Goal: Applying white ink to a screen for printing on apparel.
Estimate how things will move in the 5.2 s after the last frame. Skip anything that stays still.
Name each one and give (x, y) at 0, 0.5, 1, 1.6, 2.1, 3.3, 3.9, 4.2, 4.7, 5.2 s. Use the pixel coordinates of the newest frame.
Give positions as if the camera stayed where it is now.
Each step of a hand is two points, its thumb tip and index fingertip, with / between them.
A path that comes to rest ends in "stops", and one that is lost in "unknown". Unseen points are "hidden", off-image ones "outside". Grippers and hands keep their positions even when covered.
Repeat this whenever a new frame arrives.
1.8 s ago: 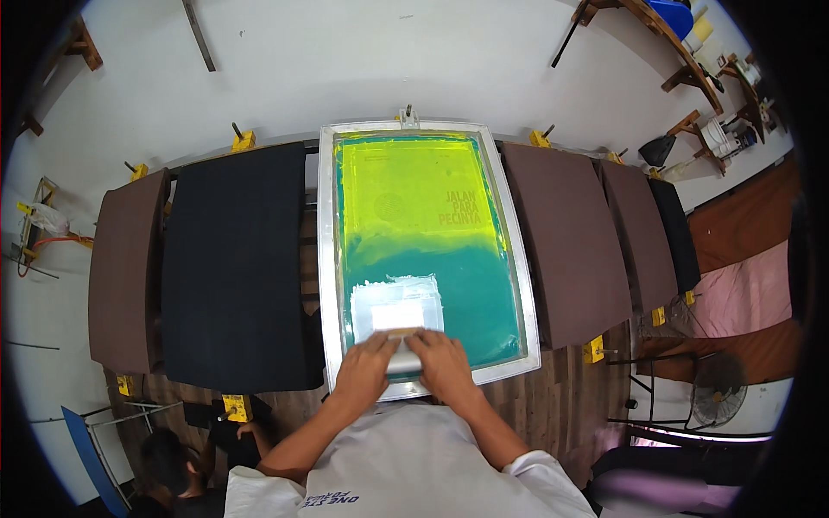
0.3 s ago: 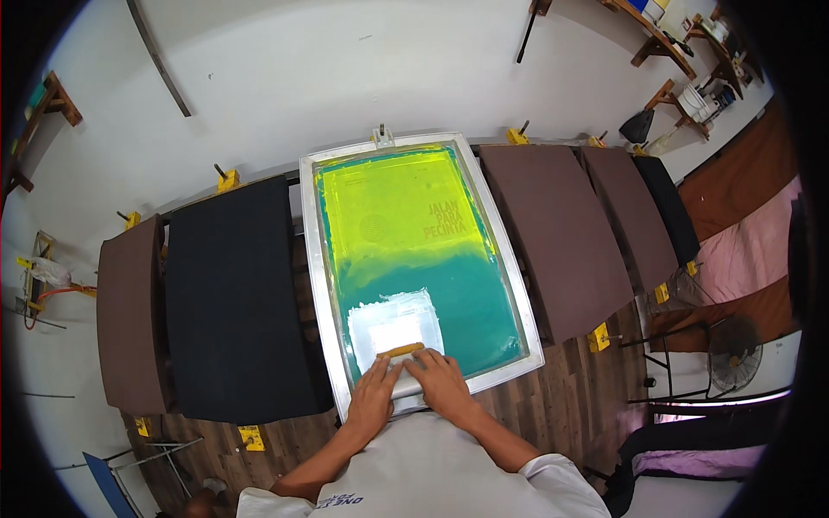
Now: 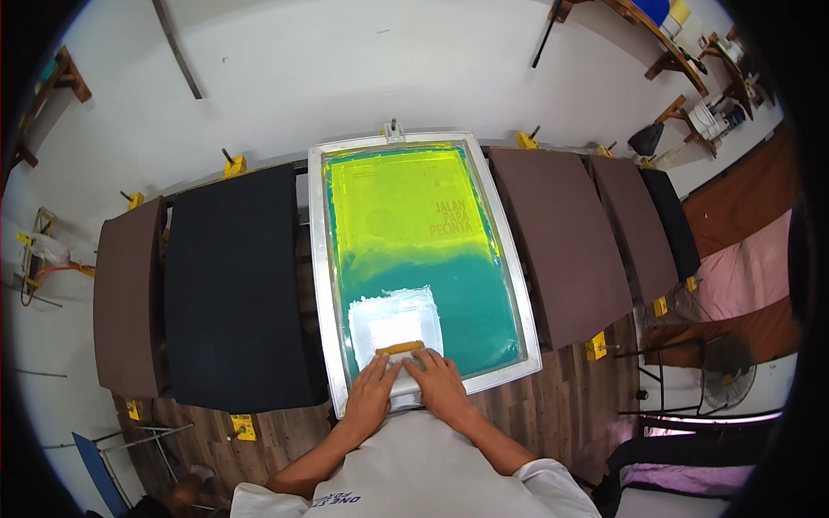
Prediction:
metal-handled squeegee with yellow blade: (403, 365) (405, 366) (407, 378) (405, 361) (399, 335) (415, 382) (416, 383) (412, 385) (405, 385) (403, 385)
left hand: (381, 393)/(398, 362) (385, 395)/(400, 364) (388, 405)/(402, 375) (382, 372)/(398, 347) (376, 344)/(393, 323) (394, 400)/(403, 377) (396, 402)/(404, 378) (393, 403)/(401, 378) (390, 400)/(396, 376) (385, 403)/(394, 376)
right hand: (427, 383)/(407, 357) (428, 389)/(409, 363) (430, 394)/(413, 375) (429, 365)/(409, 346) (420, 341)/(406, 323) (451, 412)/(457, 413) (451, 407)/(455, 411) (447, 409)/(452, 414) (442, 411)/(438, 412) (439, 415)/(438, 417)

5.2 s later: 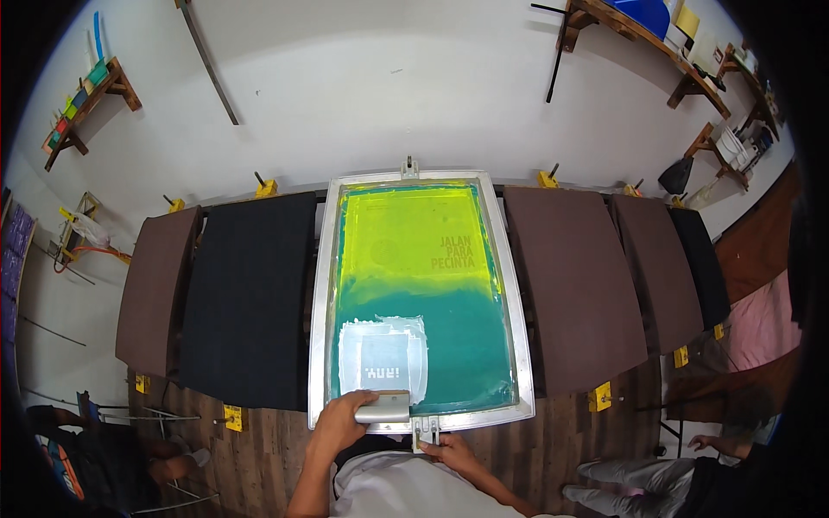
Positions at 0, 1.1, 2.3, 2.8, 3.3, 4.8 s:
metal-handled squeegee with yellow blade: (381, 408) (384, 406) (391, 406) (395, 407) (383, 361) (395, 375)
left hand: (360, 421)/(374, 398) (367, 420)/(375, 397) (375, 420)/(382, 397) (369, 412)/(384, 396) (367, 366)/(382, 352) (378, 370)/(396, 358)
right hand: (419, 446)/(419, 449) (422, 442)/(420, 443) (429, 440)/(429, 439) (405, 422)/(416, 395) (403, 365)/(395, 356) (415, 379)/(407, 364)

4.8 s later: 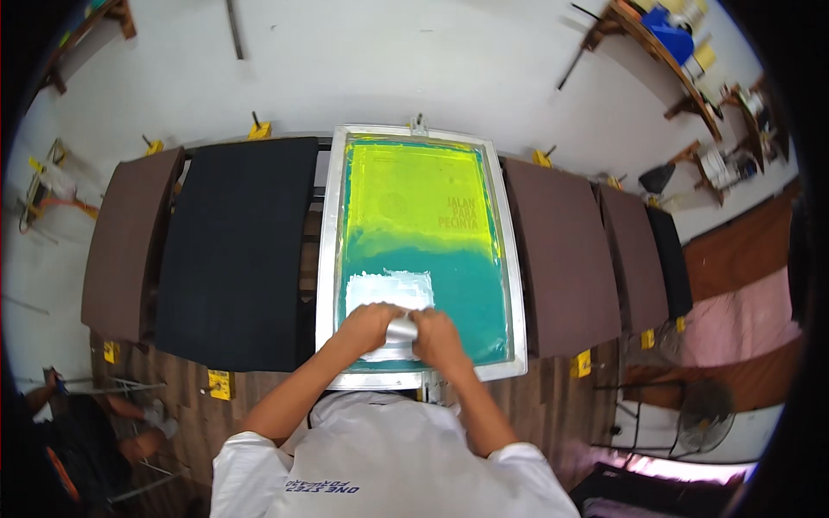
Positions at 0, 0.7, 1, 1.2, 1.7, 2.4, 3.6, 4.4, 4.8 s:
metal-handled squeegee with yellow blade: (400, 332) (392, 323) (397, 370) (394, 332) (392, 361) (391, 320) (391, 348) (396, 360) (395, 360)
left hand: (383, 326)/(401, 314) (371, 331)/(387, 309) (373, 378)/(391, 354) (372, 337)/(390, 318) (367, 379)/(388, 351) (367, 337)/(386, 312) (365, 371)/(387, 340) (370, 380)/(391, 350) (369, 384)/(391, 353)
right hand: (420, 337)/(413, 320) (413, 333)/(401, 310) (416, 375)/(402, 356) (414, 335)/(401, 320) (413, 375)/(399, 353) (407, 335)/(395, 313) (408, 363)/(395, 340) (413, 373)/(401, 349) (415, 380)/(401, 353)

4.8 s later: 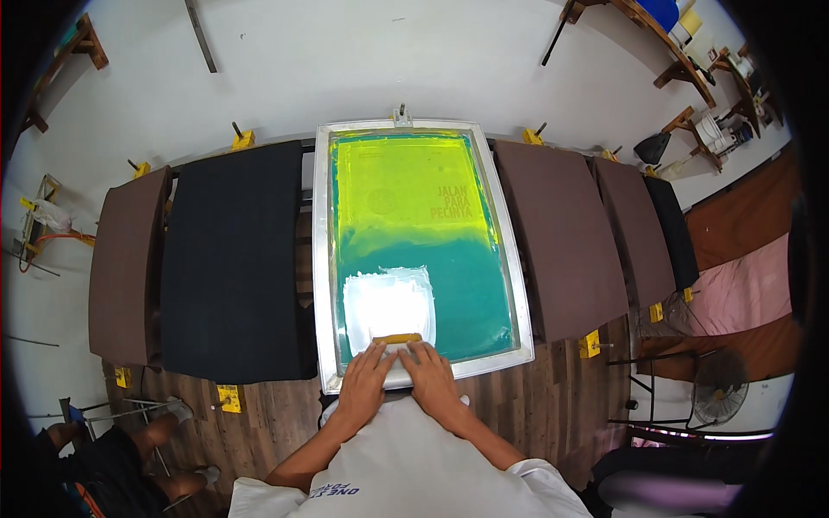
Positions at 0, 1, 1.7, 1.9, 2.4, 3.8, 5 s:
metal-handled squeegee with yellow blade: (398, 359) (393, 331) (393, 323) (396, 361) (391, 333) (391, 336) (390, 322)
left hand: (374, 385)/(393, 353) (372, 341)/(387, 319) (371, 333)/(386, 312) (372, 377)/(388, 352) (369, 350)/(384, 323) (368, 348)/(388, 328) (366, 335)/(382, 313)
right hand: (420, 377)/(403, 351) (414, 340)/(401, 319) (411, 328)/(399, 313) (416, 379)/(403, 356) (412, 343)/(399, 325) (414, 338)/(402, 329) (410, 330)/(399, 313)

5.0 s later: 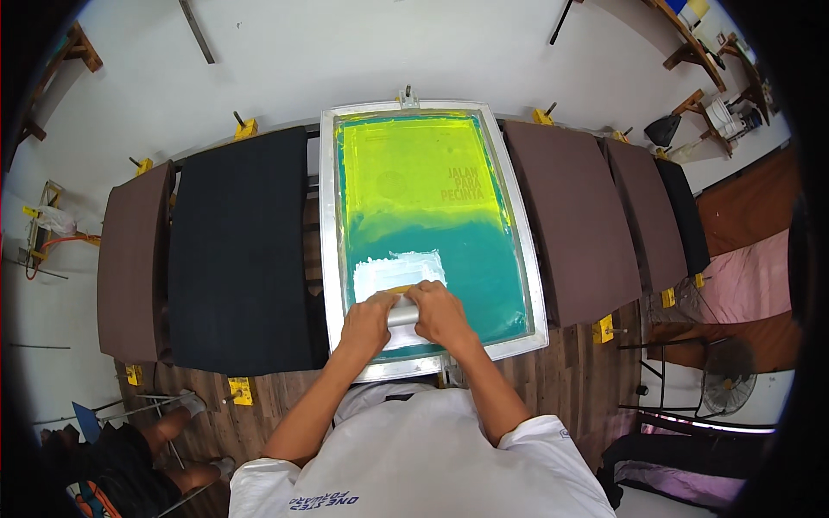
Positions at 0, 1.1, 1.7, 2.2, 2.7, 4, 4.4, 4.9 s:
metal-handled squeegee with yellow blade: (403, 308) (410, 356) (401, 297) (407, 334) (414, 351) stops
left hand: (379, 322)/(394, 299) (387, 371)/(402, 343) (379, 306)/(393, 285) (387, 348)/(400, 326) (394, 363)/(406, 342) stops
right hand: (423, 316)/(412, 299) (435, 368)/(417, 345) (419, 301)/(408, 281) (427, 346)/(415, 321) (434, 365)/(422, 338) (467, 374)/(472, 386) stops

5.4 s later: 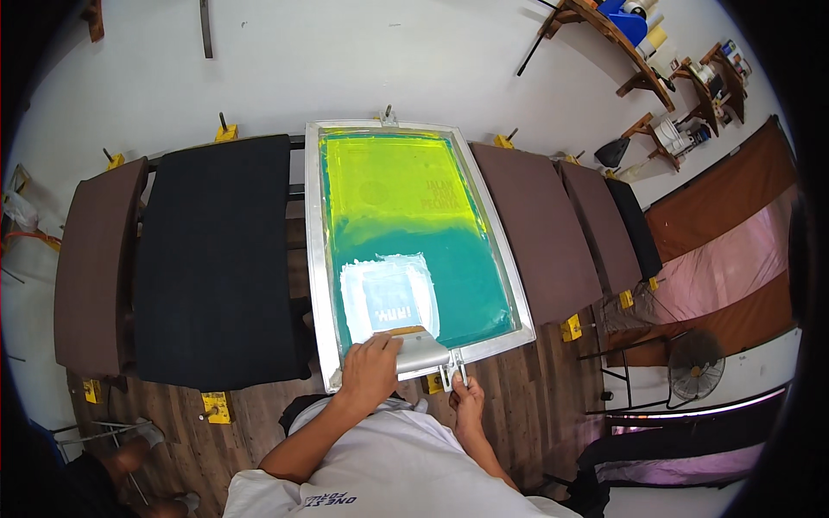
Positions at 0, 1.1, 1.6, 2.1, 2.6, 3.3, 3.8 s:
metal-handled squeegee with yellow blade: (412, 354) (410, 354) (411, 353) (411, 347) (401, 343) (410, 342) (403, 323)
left hand: (386, 367)/(398, 343) (387, 369)/(396, 345) (389, 366)/(396, 347) (390, 356)/(403, 340) (382, 350)/(396, 334) (389, 350)/(401, 336) (386, 323)/(394, 311)
right hand: (456, 373)/(460, 389) (456, 375)/(459, 390) (455, 375)/(455, 391) (427, 358)/(413, 337) (420, 358)/(406, 335) (429, 347)/(412, 332) (418, 327)/(403, 308)

